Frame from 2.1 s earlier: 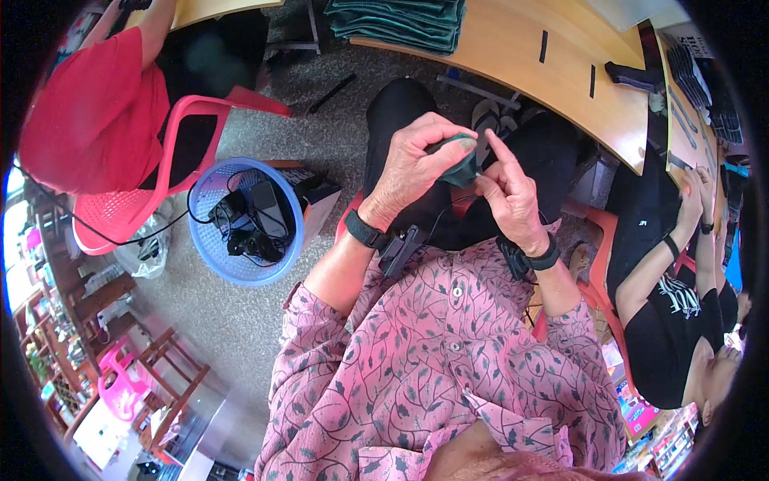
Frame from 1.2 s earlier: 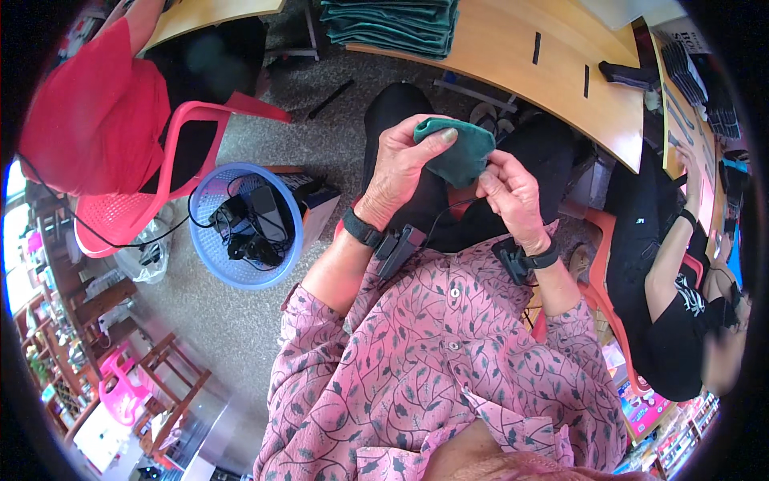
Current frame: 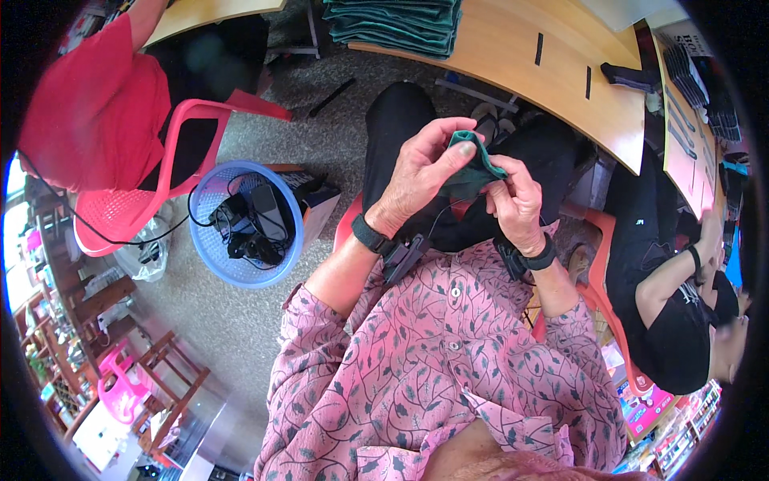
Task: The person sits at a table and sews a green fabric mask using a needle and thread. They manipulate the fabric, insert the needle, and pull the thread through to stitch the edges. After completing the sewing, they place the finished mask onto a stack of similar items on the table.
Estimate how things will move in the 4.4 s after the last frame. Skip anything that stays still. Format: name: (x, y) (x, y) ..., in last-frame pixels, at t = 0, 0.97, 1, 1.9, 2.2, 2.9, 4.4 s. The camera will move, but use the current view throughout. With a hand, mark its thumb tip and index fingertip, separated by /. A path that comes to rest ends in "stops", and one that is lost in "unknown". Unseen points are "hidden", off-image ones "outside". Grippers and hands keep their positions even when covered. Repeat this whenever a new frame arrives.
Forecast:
green fabric piece: (472, 166) (474, 163) (474, 164) (471, 166) (471, 166) (493, 149) (474, 134)
left hand: (472, 151)/(475, 129) (461, 140)/(467, 153) (460, 139)/(467, 153) (459, 139)/(467, 128) (456, 138)/(467, 138) (469, 156)/(467, 157) (448, 132)/(457, 134)
right hand: (491, 179)/(488, 160) (491, 177)/(488, 155) (491, 177)/(488, 155) (489, 179)/(486, 161) (491, 177)/(489, 160) (527, 158)/(516, 141) (505, 164)/(499, 159)

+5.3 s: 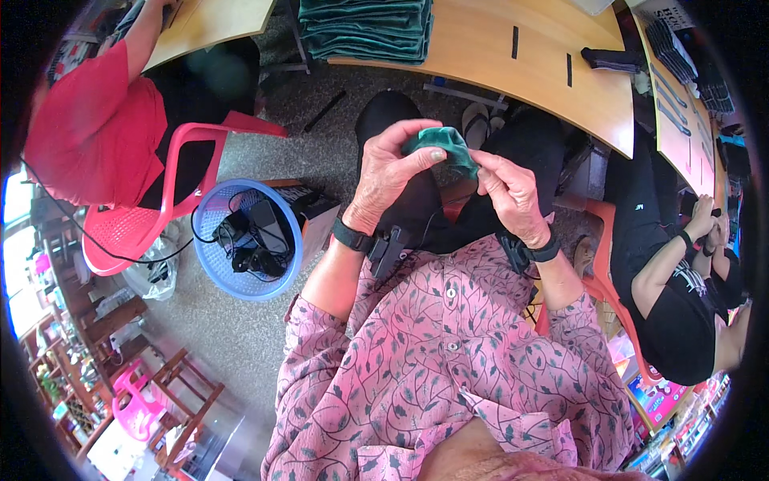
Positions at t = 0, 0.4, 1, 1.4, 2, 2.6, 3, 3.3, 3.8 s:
green fabric piece: (446, 147) (452, 148) (456, 159) (454, 150) (458, 164) (455, 158) (458, 164) stops
left hand: (443, 158)/(435, 125) (446, 149)/(446, 134) (444, 154)/(450, 144) (446, 152)/(447, 126) (448, 157)/(457, 143) (441, 149)/(447, 130) (448, 154)/(457, 142) (446, 150)/(452, 131) (444, 153)/(452, 140)

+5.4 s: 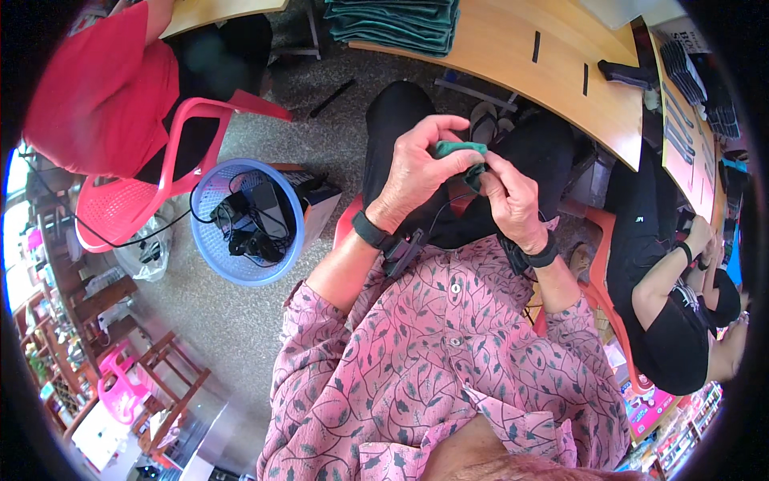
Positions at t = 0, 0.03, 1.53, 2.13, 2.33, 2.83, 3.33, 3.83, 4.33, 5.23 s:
green fabric piece: (463, 156) (463, 155) (481, 156) (487, 160) (486, 159) (485, 156) (491, 159) (480, 156) stops
left hand: (473, 157)/(468, 132) (473, 157)/(467, 131) (469, 150)/(474, 143) (483, 152)/(498, 164) (484, 150)/(493, 144) (473, 146)/(483, 127) (476, 156)/(486, 153) (462, 142)/(470, 132) (456, 137)/(466, 134) (459, 141)/(466, 137)
right hand: (486, 174)/(487, 144) (487, 173)/(487, 147) (489, 172)/(490, 159) (494, 172)/(506, 138) (493, 174)/(504, 141) (493, 170)/(499, 143) (501, 169)/(509, 145) (494, 170)/(494, 155) (494, 170)/(492, 143) (491, 170)/(489, 155)

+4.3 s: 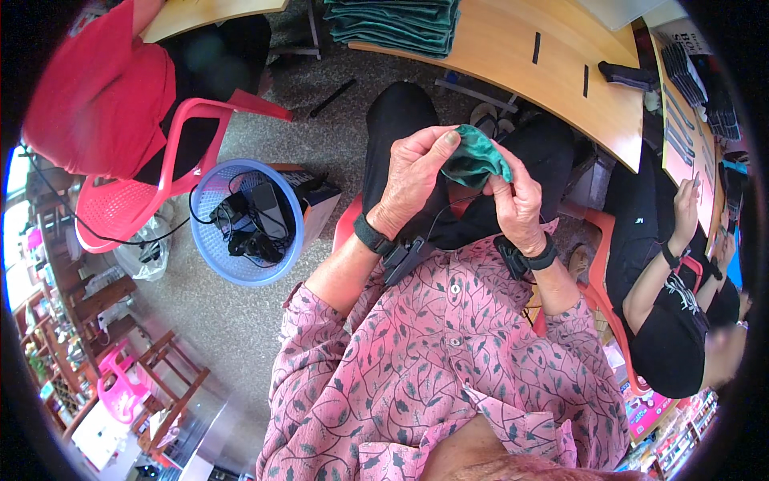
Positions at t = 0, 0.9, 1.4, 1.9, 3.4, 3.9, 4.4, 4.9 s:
green fabric piece: (476, 158) (476, 159) (483, 161) (442, 133) (479, 157) (467, 157) (460, 143) (486, 131)
thin wooden stick: hidden hidden hidden (495, 159) (497, 122) (485, 142) (511, 147) (526, 139)
left hand: (455, 138)/(465, 136) (459, 143)/(465, 139) (466, 150)/(468, 148) (413, 111)/(422, 108) (477, 158)/(475, 141) (467, 135)/(470, 138) (424, 103)/(432, 109) (422, 98)/(427, 114)
right hand: (494, 171)/(492, 145) (491, 172)/(489, 157) (493, 173)/(492, 157) (504, 176)/(501, 166) (489, 152)/(488, 155) (470, 175)/(471, 167) (503, 177)/(509, 174) (547, 143)/(546, 137)

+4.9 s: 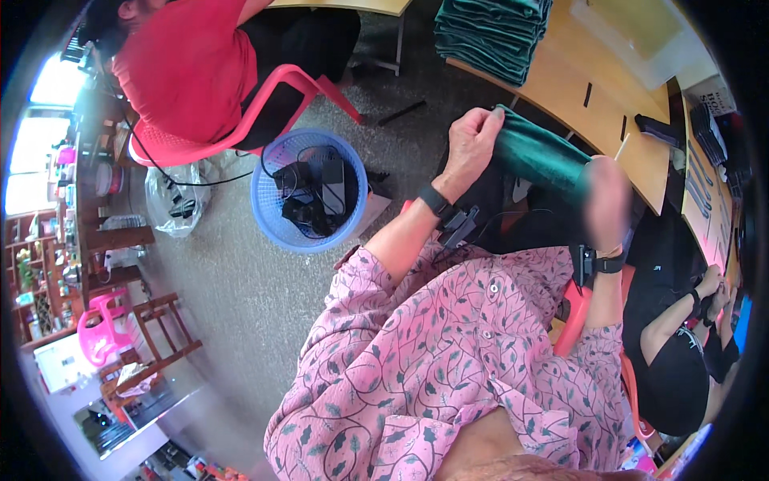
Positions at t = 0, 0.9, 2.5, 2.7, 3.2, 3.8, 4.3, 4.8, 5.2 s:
green fabric piece: (541, 156) (533, 149) (531, 24) outside outside outside stops
thin wooden stick: (576, 162) (604, 148) outside hidden hidden hidden (559, 57) (551, 69) (535, 73)
left hand: (500, 112)/(500, 127) (495, 114)/(500, 120) (506, 126)/(512, 144) (502, 124)/(509, 142) (503, 128)/(509, 146) (504, 136)/(508, 153) stops
right hand: (590, 166)/(589, 162) (579, 166)/(579, 167) outside outside outside (573, 71)/(568, 75) (557, 69)/(557, 73) (543, 65)/(549, 73) (546, 58)/(547, 69)

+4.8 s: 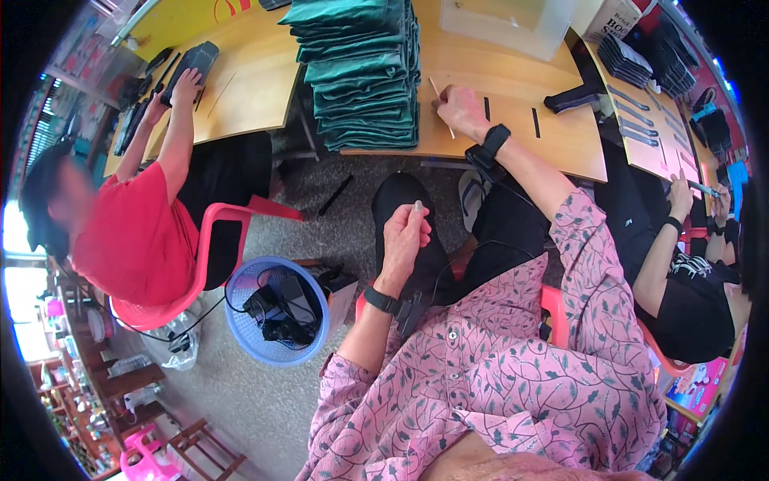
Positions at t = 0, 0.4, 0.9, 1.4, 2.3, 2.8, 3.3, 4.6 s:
thin wooden stick: (441, 106) (421, 119) stops
right hand: (435, 102)/(444, 106) (433, 96)/(439, 105) (368, 34)/(357, 4) (371, 8)/outside (325, 15)/outside (333, 61)/(315, 27) (367, 59)/(367, 9) (389, 154)/(380, 127)

